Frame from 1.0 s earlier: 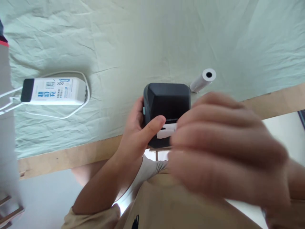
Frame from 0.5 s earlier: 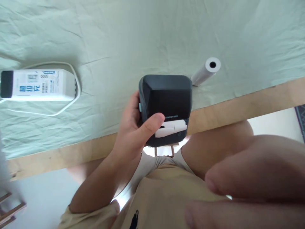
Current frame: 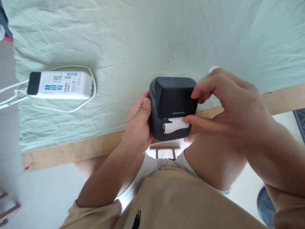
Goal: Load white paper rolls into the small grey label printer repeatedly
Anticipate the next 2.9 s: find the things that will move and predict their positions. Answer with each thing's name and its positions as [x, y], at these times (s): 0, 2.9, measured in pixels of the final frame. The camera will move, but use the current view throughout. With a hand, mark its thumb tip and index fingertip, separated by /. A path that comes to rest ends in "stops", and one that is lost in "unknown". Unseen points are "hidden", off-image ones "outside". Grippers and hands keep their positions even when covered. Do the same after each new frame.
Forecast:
thick white paper roll: [213, 70] [179, 98]
left hand: [156, 92]/[161, 92] [175, 106]/[165, 92]
right hand: [184, 114]/[192, 104] [183, 95]/[185, 103]

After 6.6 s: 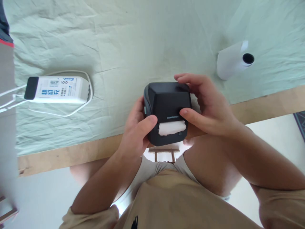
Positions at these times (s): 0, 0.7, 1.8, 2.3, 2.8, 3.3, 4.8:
thick white paper roll: hidden hidden [178, 108] [203, 102] [221, 70] [208, 75] [208, 75]
left hand: [160, 108]/[156, 92] [145, 96]/[154, 90] [164, 105]/[167, 106] unknown
right hand: [178, 108]/[174, 84] [178, 115]/[173, 85] [181, 100]/[180, 102] [190, 108]/[188, 79] [198, 84]/[206, 70] [231, 70]/[245, 48] unknown

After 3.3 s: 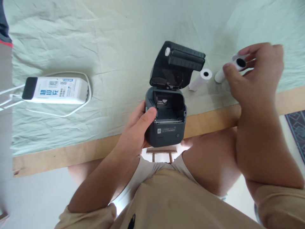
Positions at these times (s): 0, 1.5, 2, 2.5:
thin white paper roll with wide black core: [231, 69] hidden [169, 105] [164, 112]

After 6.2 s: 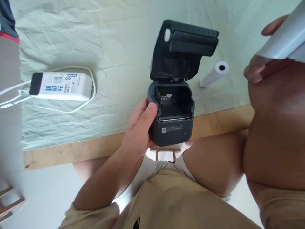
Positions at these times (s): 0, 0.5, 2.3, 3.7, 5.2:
thick white paper roll: [214, 74] [214, 74] [197, 100] [172, 116] hidden
thin white paper roll with wide black core: [282, 41] [240, 62] [237, 62] stops
left hand: [155, 98]/[166, 97] [157, 96]/[168, 95] [155, 103]/[164, 99] [173, 133]/[161, 100] [145, 104]/[150, 109]
right hand: [223, 56]/[229, 53] [218, 78]/[234, 55] [180, 106]/[176, 97] unknown

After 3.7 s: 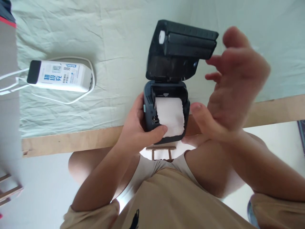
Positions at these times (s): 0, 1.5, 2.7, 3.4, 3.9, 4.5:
thick white paper roll: [169, 112] hidden [210, 76] [201, 76] stops
thin white paper roll with wide black core: [234, 62] [234, 62] [234, 62] [234, 65] [220, 97] [168, 110]
left hand: [169, 128]/[159, 96] [143, 99]/[148, 104] [151, 105]/[157, 98] [157, 101]/[160, 98] [155, 102]/[161, 98] [150, 106]/[161, 99]

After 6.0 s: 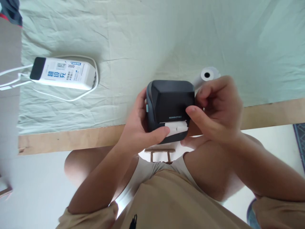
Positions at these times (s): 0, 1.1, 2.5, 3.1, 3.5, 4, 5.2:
thick white paper roll: [205, 77] [205, 77] [205, 77] [205, 77] [203, 79] [193, 107] [172, 109]
thin white paper roll with wide black core: hidden hidden [284, 44] [237, 66] stops
left hand: [171, 128]/[158, 92] [136, 94]/[151, 103] [162, 99]/[164, 104] [162, 98]/[164, 102] [159, 100]/[164, 102] [158, 100]/[164, 99] [158, 104]/[161, 101]
right hand: [183, 108]/[200, 107] [178, 110]/[193, 108] [282, 28]/[240, 38] [224, 73]/[237, 48] [190, 86]/[190, 71] [184, 113]/[183, 104] [179, 125]/[179, 134]

